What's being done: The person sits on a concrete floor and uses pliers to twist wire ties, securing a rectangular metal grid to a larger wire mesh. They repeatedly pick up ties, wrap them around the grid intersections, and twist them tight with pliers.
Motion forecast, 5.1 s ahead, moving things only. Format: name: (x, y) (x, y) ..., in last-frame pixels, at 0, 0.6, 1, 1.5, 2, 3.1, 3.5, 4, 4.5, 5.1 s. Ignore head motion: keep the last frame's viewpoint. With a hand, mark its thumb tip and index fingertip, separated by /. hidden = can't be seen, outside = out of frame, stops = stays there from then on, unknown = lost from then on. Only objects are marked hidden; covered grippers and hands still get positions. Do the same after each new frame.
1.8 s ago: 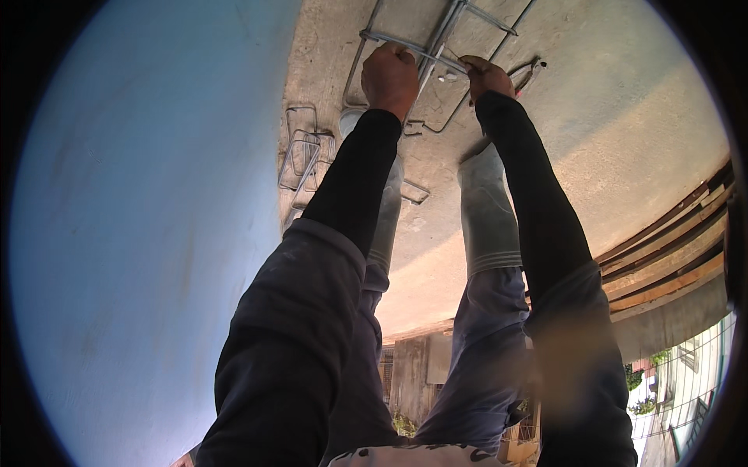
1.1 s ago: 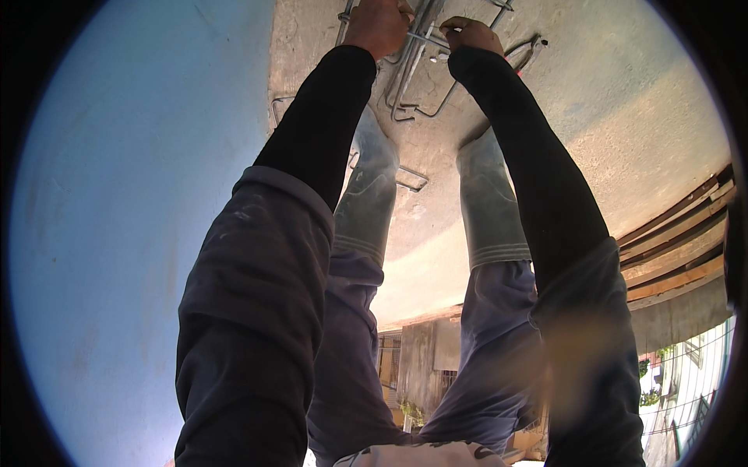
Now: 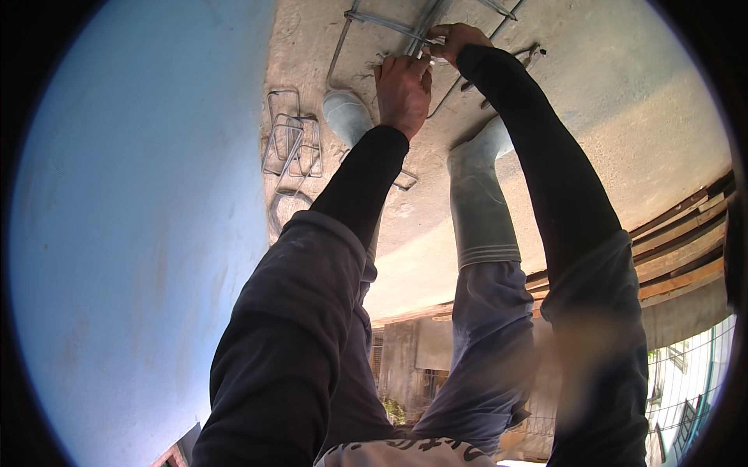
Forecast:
black pliers with red-marked handles: (521, 60) (521, 60) (521, 60) (521, 60) (521, 60) (521, 60) (521, 60) (495, 71) (504, 69) (447, 55)
thin wire tie: (425, 58) (424, 60) (431, 46) (423, 42) (434, 44) (428, 56) (428, 47) stops
left hand: (428, 71)/(428, 62) (408, 47)/(428, 53) (419, 35)/(417, 31) (422, 48)/(407, 36) (426, 51)/(427, 42) (419, 43)/(410, 34) (391, 76)/(367, 59) (405, 88)/(333, 43) stops
right hand: (426, 47)/(431, 34) (433, 47)/(433, 39) (436, 46)/(437, 37) (433, 45)/(429, 39) (449, 47)/(448, 44) (442, 60)/(441, 69) (500, 84)/(528, 79) (484, 73)/(528, 78) (490, 81)/(515, 76) (517, 83)/(501, 53)

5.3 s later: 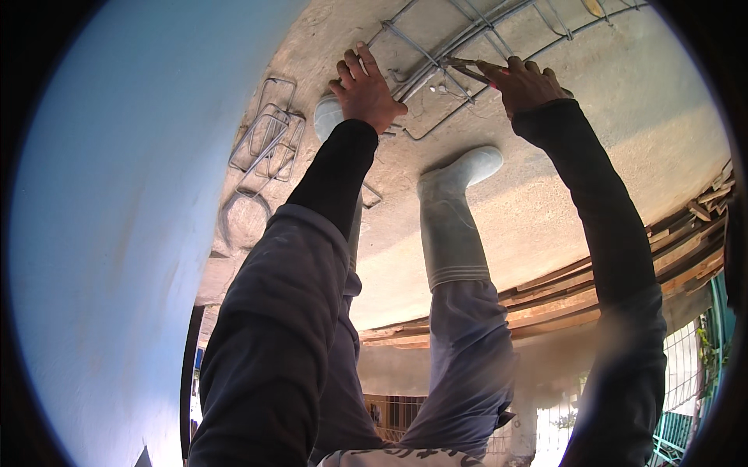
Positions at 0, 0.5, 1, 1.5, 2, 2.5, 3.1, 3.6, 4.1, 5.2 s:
black pliers with red-marked handles: (482, 74) (440, 73) (450, 97) (393, 112) (446, 87) (449, 88) (438, 90) (455, 85) (416, 83) (497, 74)
left hand: (400, 105)/(358, 47) (402, 105)/(361, 47) (401, 105)/(359, 48) (402, 103)/(360, 46) (403, 104)/(360, 48) (403, 105)/(361, 50) (401, 105)/(361, 48) (404, 104)/(362, 48) (402, 104)/(358, 48) (438, 88)/(375, 65)
right hand: (513, 90)/(489, 62) (495, 82)/(483, 64) (480, 128)/(480, 127) (449, 104)/(437, 127) (489, 114)/(498, 110) (486, 123)/(491, 123) (455, 143)/(473, 129) (495, 116)/(503, 111) (461, 106)/(446, 119) (498, 114)/(507, 113)

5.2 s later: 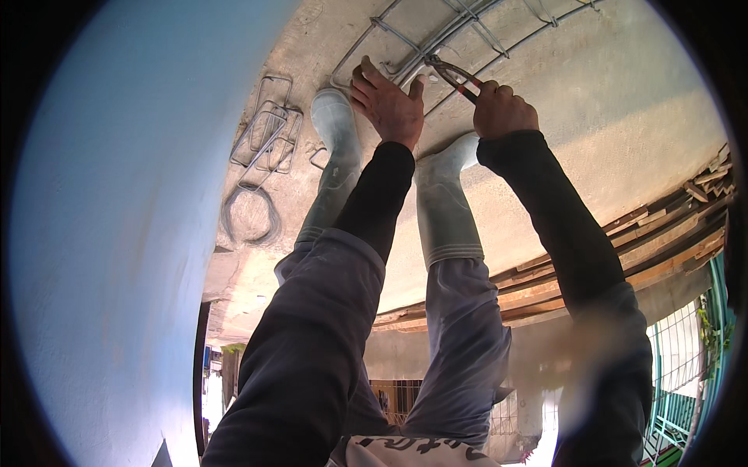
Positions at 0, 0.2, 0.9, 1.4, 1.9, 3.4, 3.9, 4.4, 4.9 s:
black pliers with red-marked handles: (460, 81) (456, 80) (462, 84) (450, 94) (460, 86) (451, 109) (460, 133) (519, 200) (521, 307)
thin wire tie: (427, 57) (422, 57) (426, 57) (427, 56) (427, 58) (424, 59) (444, 88) (421, 92) (234, 206)
left hand: (426, 78)/(363, 60) (394, 90)/(343, 48) (393, 93)/(347, 47) (439, 57)/(453, 80) (449, 58)/(452, 69) (464, 72)/(468, 101) (442, 83)/(430, 84) (417, 107)/(413, 98) (235, 209)/(241, 216)
right hand: (484, 99)/(492, 99) (482, 92)/(491, 94) (489, 104)/(492, 96) (457, 92)/(444, 110) (467, 108)/(488, 103) (458, 118)/(453, 136) (452, 170)/(436, 169) (496, 257)/(480, 232) (501, 321)/(495, 317)

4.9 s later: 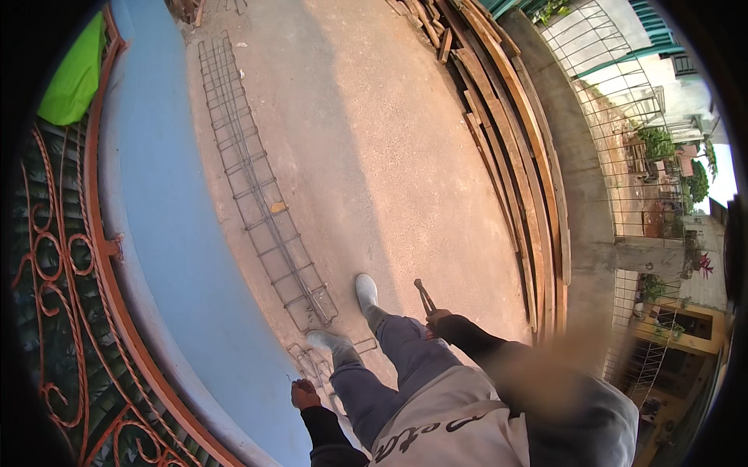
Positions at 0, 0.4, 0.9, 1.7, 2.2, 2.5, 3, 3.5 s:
black pliers with red-marked handles: (427, 301) (467, 309) (452, 291) (476, 271) (434, 165) (447, 161) (383, 66) (288, 63)
left hand: (291, 379)/(293, 380) (286, 354)/(290, 355) (441, 159)/(407, 167) (308, 369)/(313, 370) (252, 294)/(254, 291) (254, 236)/(256, 237) (295, 187)/(299, 195) (269, 148)/(274, 157)
right hand: (426, 319)/(425, 320) (468, 323)/(465, 326) (454, 303)/(450, 306) (482, 284)/(479, 285) (445, 179)/(438, 181) (453, 168)/(452, 174) (396, 71)/(394, 73) (301, 60)/(304, 66)

